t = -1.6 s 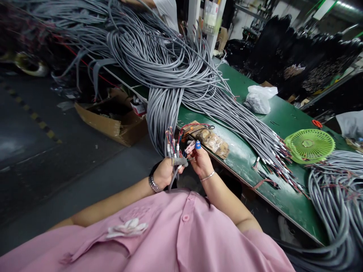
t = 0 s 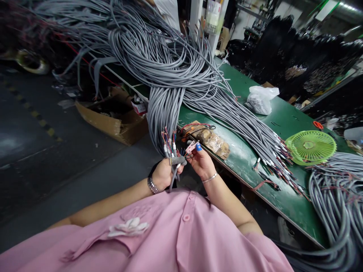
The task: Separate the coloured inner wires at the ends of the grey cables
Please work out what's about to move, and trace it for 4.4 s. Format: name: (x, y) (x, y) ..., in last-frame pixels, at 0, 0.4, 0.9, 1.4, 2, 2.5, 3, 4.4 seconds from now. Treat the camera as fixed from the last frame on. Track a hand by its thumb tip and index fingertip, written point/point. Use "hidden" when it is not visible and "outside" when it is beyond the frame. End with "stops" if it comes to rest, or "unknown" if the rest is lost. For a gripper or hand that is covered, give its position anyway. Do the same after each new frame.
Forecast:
bunch of grey cables with coloured wire ends: (172, 154) (169, 157) (169, 154) (170, 154) (167, 160) (171, 160) (172, 162) (167, 154)
left hand: (183, 160)/(182, 162) (181, 162)/(180, 163) (181, 157)/(181, 160) (181, 159)/(181, 160) (179, 164)/(177, 166) (182, 166)/(180, 171) (184, 167)/(183, 171) (178, 161)/(178, 165)
right hand: (197, 144)/(192, 146) (197, 144)/(191, 148) (200, 143)/(190, 147) (200, 140)/(191, 144) (191, 156)/(186, 159) (185, 165)/(185, 161) (183, 161)/(186, 162) (200, 144)/(190, 150)

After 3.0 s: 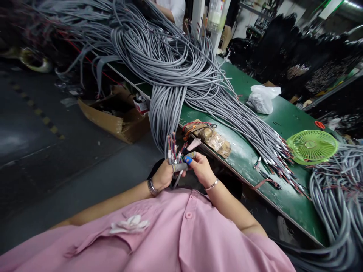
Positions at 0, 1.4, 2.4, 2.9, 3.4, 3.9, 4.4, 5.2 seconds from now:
bunch of grey cables with coloured wire ends: (174, 159) (169, 152) (172, 154) (174, 150) (174, 151) (171, 152) (172, 151) (168, 154)
left hand: (186, 165)/(185, 169) (180, 159)/(180, 162) (181, 162)/(180, 164) (182, 157)/(180, 161) stops
right hand: (186, 159)/(188, 160) (202, 142)/(192, 148) (204, 139)/(191, 146) (200, 140)/(191, 144) (203, 139)/(192, 143) (199, 142)/(194, 146) stops

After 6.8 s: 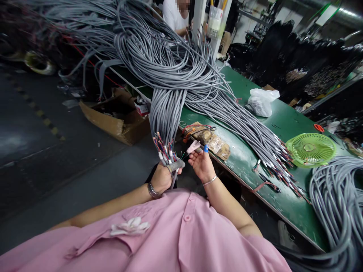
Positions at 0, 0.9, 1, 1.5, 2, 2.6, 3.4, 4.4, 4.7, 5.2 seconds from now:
bunch of grey cables with coloured wire ends: (170, 159) (152, 168) (150, 170) (151, 175) (132, 185) (152, 182) (167, 165) (167, 160) (168, 159) (170, 162)
single grey cable with white sleeve: hidden hidden hidden hidden (196, 171) (190, 182) hidden hidden hidden hidden
left hand: (181, 163)/(181, 164) (164, 170)/(170, 162) (165, 172)/(171, 163) (167, 178)/(173, 175) (158, 186)/(161, 180) (172, 180)/(179, 179) (182, 170)/(182, 172) (181, 162)/(179, 169) (182, 163)/(180, 167) (182, 167)/(178, 173)
right hand: (206, 146)/(195, 150) (205, 167)/(200, 165) (195, 177)/(193, 170) (179, 195)/(173, 191) (198, 189)/(193, 183) (189, 199)/(179, 203) (178, 192)/(177, 192) (186, 162)/(187, 165) (186, 160)/(187, 162) (183, 161)/(184, 163)

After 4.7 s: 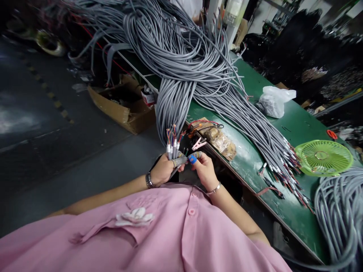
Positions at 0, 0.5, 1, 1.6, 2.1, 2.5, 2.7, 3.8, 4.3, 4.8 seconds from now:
bunch of grey cables with coloured wire ends: (173, 154) (174, 158) (173, 156) (171, 155) (172, 149) (179, 146) (182, 147) (178, 150) (174, 153) (177, 149)
left hand: (186, 159)/(184, 164) (186, 164)/(182, 170) (186, 159)/(184, 166) (185, 157)/(183, 163) (183, 157)/(181, 160) (188, 156)/(187, 157) (191, 156)/(189, 157) (191, 155)/(188, 159) (187, 158)/(183, 162) (189, 155)/(187, 158)
right hand: (191, 158)/(191, 160) (188, 158)/(189, 160) (191, 156)/(192, 159) (190, 160)/(192, 162) (207, 146)/(196, 149) (206, 141)/(196, 145) (206, 140)/(199, 144) (207, 139)/(197, 141) (206, 142)/(198, 146) (208, 143)/(197, 147)

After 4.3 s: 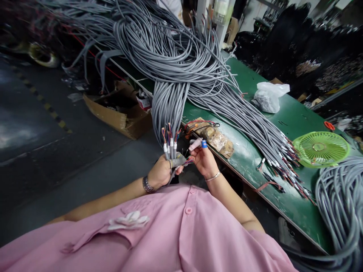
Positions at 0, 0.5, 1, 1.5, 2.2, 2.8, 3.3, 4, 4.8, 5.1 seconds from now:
bunch of grey cables with coloured wire ends: (171, 154) (173, 150) (175, 150) (170, 153) (172, 154) (181, 165) (175, 161) (174, 149) (180, 160) (175, 157)
left hand: (184, 158)/(181, 163) (186, 155)/(184, 158) (187, 155)/(185, 158) (184, 155)/(182, 159) (186, 157)/(183, 161) (192, 174)/(187, 179) (187, 166)/(185, 171) (188, 154)/(185, 158) (190, 169)/(187, 175) (188, 163)/(186, 169)
right hand: (203, 141)/(195, 145) (204, 142)/(194, 147) (204, 139)/(194, 143) (201, 141)/(194, 145) (204, 141)/(192, 149) (185, 163)/(188, 162) (200, 158)/(196, 160) (202, 140)/(195, 144) (187, 162)/(189, 163) (191, 160)/(191, 159)

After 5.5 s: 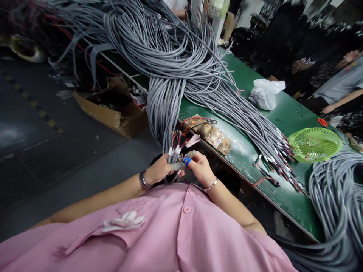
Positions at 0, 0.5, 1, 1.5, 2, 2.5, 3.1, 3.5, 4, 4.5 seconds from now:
bunch of grey cables with coloured wire ends: (173, 159) (164, 152) (168, 156) (167, 154) (175, 146) (177, 146) (173, 148) (174, 147) (176, 146) (170, 151)
left hand: (186, 165)/(183, 170) (179, 156)/(178, 158) (181, 162)/(180, 168) (180, 159)/(178, 162) (187, 153)/(185, 154) (189, 155)/(188, 155) (185, 156)/(182, 159) (186, 154)/(184, 157) (189, 154)/(186, 155) (183, 155)/(180, 157)
right hand: (184, 158)/(187, 160) (184, 155)/(186, 157) (179, 154)/(182, 156) (196, 148)/(191, 151) (201, 138)/(190, 143) (197, 137)/(193, 143) (203, 136)/(191, 142) stops

